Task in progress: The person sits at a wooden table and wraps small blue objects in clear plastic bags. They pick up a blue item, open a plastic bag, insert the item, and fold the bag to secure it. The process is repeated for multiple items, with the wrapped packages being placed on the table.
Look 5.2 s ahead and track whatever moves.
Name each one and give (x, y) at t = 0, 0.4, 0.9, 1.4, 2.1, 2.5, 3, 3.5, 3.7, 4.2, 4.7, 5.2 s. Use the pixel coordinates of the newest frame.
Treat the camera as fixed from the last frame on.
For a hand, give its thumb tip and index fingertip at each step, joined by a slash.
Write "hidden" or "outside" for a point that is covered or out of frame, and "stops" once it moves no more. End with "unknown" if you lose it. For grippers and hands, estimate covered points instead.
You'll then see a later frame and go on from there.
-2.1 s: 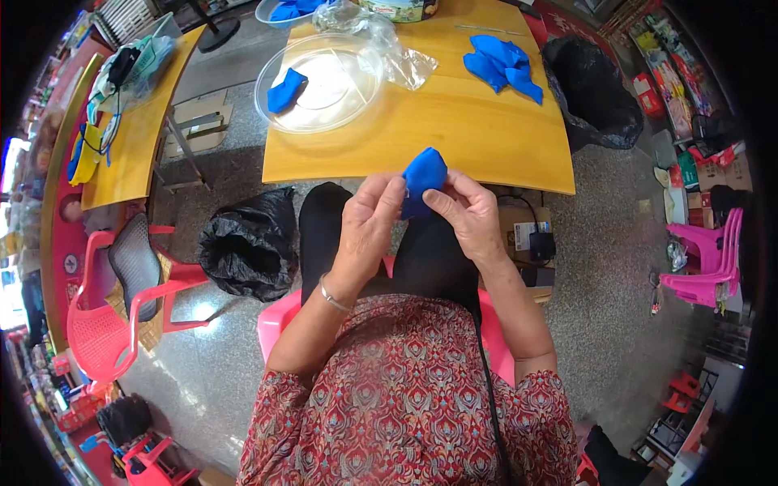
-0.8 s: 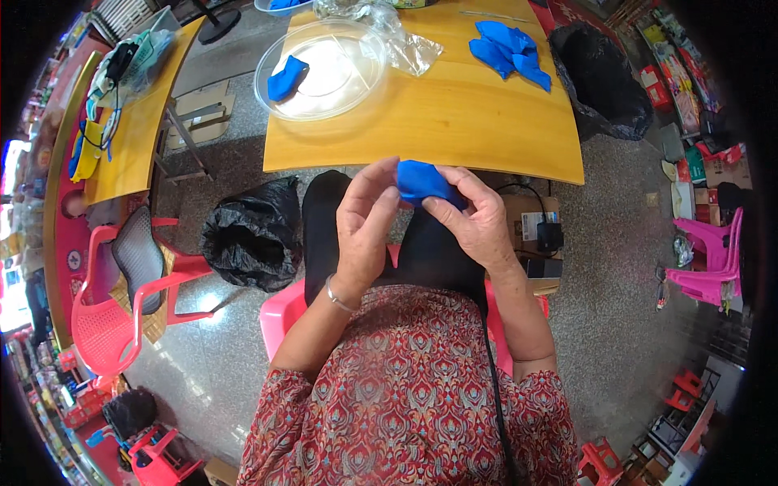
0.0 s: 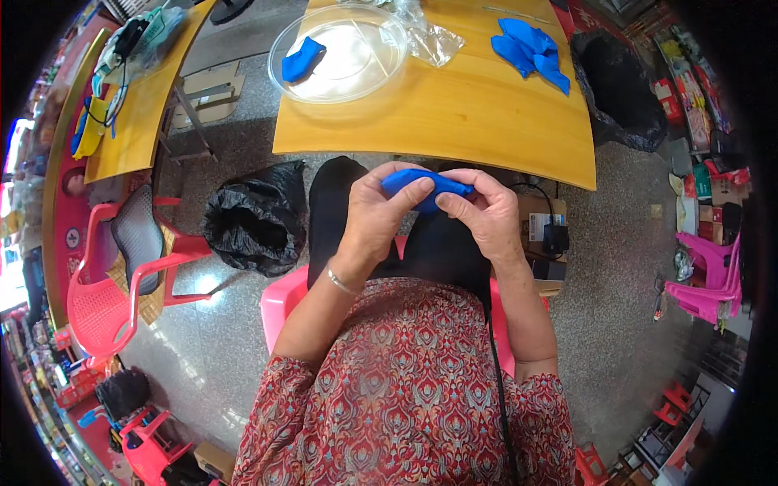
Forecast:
blue fabric pouch: (425, 185) (477, 156) (491, 141) (447, 160) (403, 177) (407, 174) (412, 169) (417, 171) (437, 183) (448, 187) (414, 187) (420, 184)
left hand: (423, 176)/(425, 173) (385, 166)/(403, 168) (406, 184)/(413, 182) (444, 180)/(445, 155) (394, 169)/(397, 153) (416, 175)/(412, 162) (421, 178)/(413, 148) (435, 182)/(423, 153) (447, 194)/(435, 157) (450, 204)/(446, 188) (397, 188)/(422, 189) (379, 177)/(411, 181)
right hand: (441, 197)/(442, 176) (480, 166)/(478, 156) (499, 145)/(504, 141) (479, 158)/(470, 156) (420, 197)/(423, 175) (422, 190)/(428, 178) (442, 170)/(433, 163) (444, 176)/(434, 175) (455, 171)/(453, 165) (459, 165)/(455, 169) (448, 155)/(424, 146) (441, 170)/(431, 158)

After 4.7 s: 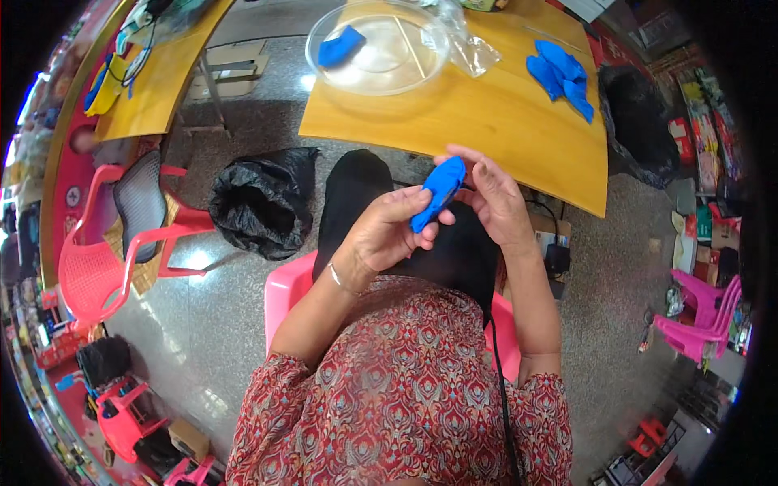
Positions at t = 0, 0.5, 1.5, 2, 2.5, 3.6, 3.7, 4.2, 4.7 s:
blue fabric pouch: (439, 192) (446, 189) (434, 198) (432, 199) (432, 194) (427, 184) (436, 179) (512, 150) (520, 141)
left hand: (424, 191)/(446, 195) (408, 178)/(436, 186) (410, 195)/(417, 184) (404, 194)/(411, 181) (406, 187)/(415, 180) (404, 176)/(406, 169) (398, 173)/(402, 167) (411, 186)/(415, 182) (404, 176)/(407, 173)
right hand: (477, 167)/(453, 154) (467, 180)/(458, 166) (438, 217)/(444, 194) (447, 202)/(448, 178) (451, 194)/(449, 178) (456, 184)/(449, 176) (471, 177)/(461, 173) (532, 151)/(534, 149) (509, 158)/(514, 130)

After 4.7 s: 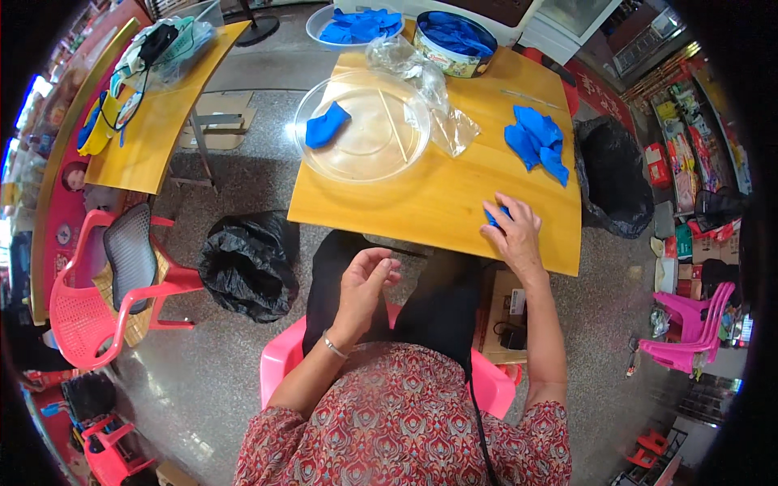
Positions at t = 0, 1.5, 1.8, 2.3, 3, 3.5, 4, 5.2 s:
blue fabric pouch: (496, 215) (531, 167) stops
blue fabric pouch: (325, 125) (325, 125) (325, 125) (325, 125) (330, 117) (336, 115) (429, 196) (436, 214)
small clear plastic bag of grayish filling: (425, 80) (474, 188) (455, 230) (474, 248) (502, 194) (510, 192) stops
left hand: (388, 259)/(390, 254) (443, 222)/(436, 194) (440, 234)/(437, 210) (467, 265)/(464, 218) (361, 149)/(352, 131) (338, 112)/(339, 114) (416, 187)/(431, 189) (407, 198)/(418, 200)
right hand: (485, 231)/(491, 203) (507, 174)/(494, 162) (503, 218)/(489, 206) (491, 236)/(470, 223) (506, 189)/(514, 175) (495, 209)/(500, 196) (457, 209)/(455, 198) (455, 226)/(456, 222)

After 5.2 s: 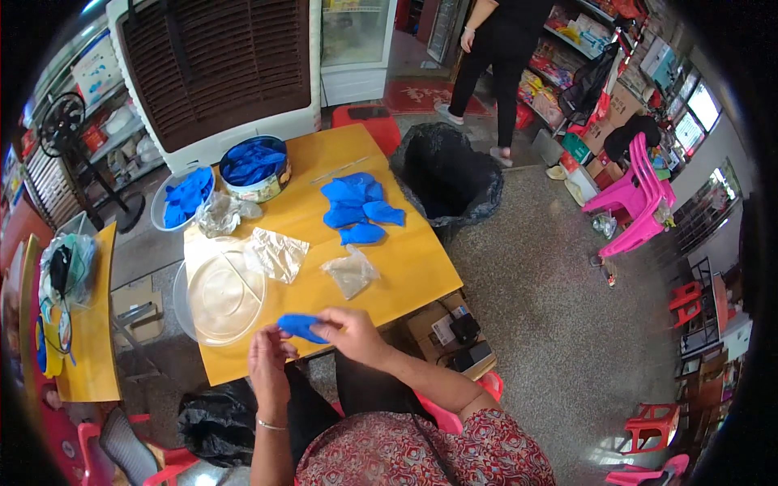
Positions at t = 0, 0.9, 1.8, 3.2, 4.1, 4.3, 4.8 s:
blue fabric pouch: (303, 327) (303, 336) (307, 323) (309, 302) (315, 296) (311, 299) (320, 301)
small clear plastic bag of grayish filling: (350, 273) (350, 273) (350, 273) (350, 274) (330, 311) (332, 310) (337, 306)
left hand: (268, 333)/(280, 328) (301, 332)/(299, 324) (311, 339)/(308, 338) (311, 311)/(306, 308) (320, 309)/(317, 306) (323, 311)/(321, 307) (314, 307)/(312, 305)
right hand: (315, 331)/(316, 326) (316, 333)/(309, 328) (315, 331)/(316, 330) (349, 287)/(347, 253) (338, 317)/(329, 306) (339, 312)/(331, 302) (340, 302)/(333, 291)

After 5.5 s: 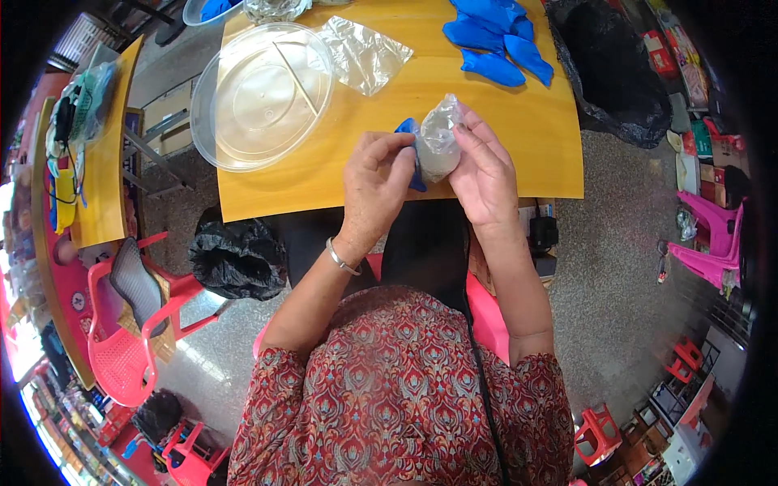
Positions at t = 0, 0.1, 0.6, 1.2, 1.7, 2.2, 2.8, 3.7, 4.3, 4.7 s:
blue fabric pouch: (410, 143) (412, 132) (396, 170) (343, 147) (350, 155) (356, 144) (371, 144) (386, 206) (386, 213) (373, 161)
small clear plastic bag of grayish filling: (438, 142) (441, 134) (420, 129) (402, 131) (435, 110) (438, 97) (422, 154) (417, 144) (410, 176) (415, 144)
left hand: (411, 154)/(414, 144) (421, 155)/(418, 146) (395, 139)/(390, 143) (332, 151)/(317, 126) (334, 157)/(322, 136) (354, 148)/(340, 128) (354, 134)/(353, 135) (395, 169)/(399, 157) (396, 181)/(405, 168) (361, 158)/(350, 128)
right hand: (463, 127)/(453, 103) (461, 129)/(453, 102) (462, 130)/(464, 105) (409, 120)/(417, 88) (445, 86)/(452, 86) (417, 137)/(417, 111) (459, 110)/(442, 105) (471, 107)/(455, 96) (413, 159)/(410, 144) (429, 120)/(426, 116)

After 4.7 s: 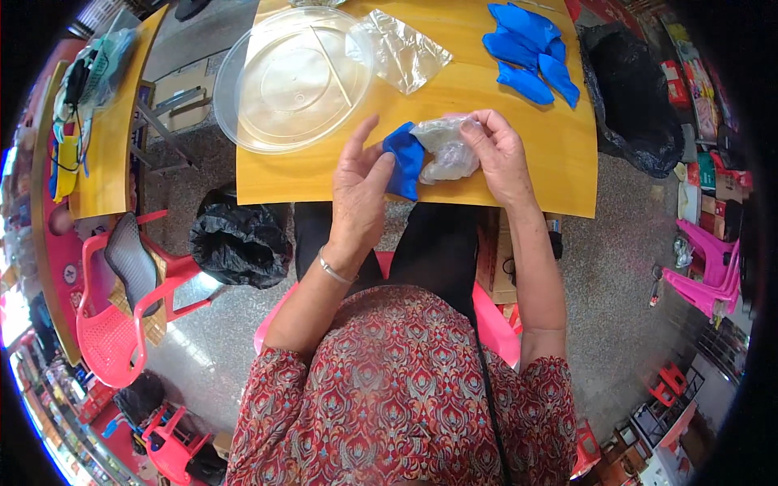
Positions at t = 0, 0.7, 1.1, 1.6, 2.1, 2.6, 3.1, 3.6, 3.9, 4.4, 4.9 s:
blue fabric pouch: (404, 159) (412, 145) (408, 143) (415, 136) (423, 132) (422, 139) (426, 150) (434, 146) (436, 136) (419, 135) (430, 138)
small clear plastic bag of grayish filling: (447, 148) (440, 166) (439, 164) (461, 170) (448, 176) (453, 172) (451, 171) (465, 174) (465, 191) (451, 194) (458, 181)
left hand: (393, 155)/(383, 123) (408, 142)/(407, 140) (402, 142)/(406, 139) (404, 144)/(402, 139) (419, 157)/(419, 148) (424, 158)/(423, 148) (424, 148)/(424, 144) (421, 145)/(423, 145) (425, 151)/(421, 145) (424, 157)/(426, 147) (430, 165)/(433, 157)
right hand: (463, 126)/(458, 122) (447, 129)/(441, 117) (425, 158)/(431, 133) (464, 152)/(452, 127) (433, 161)/(438, 135) (441, 156)/(445, 138) (445, 153)/(453, 133) (460, 150)/(465, 135) (456, 169)/(454, 150) (446, 168)/(439, 150) (454, 160)/(454, 144)

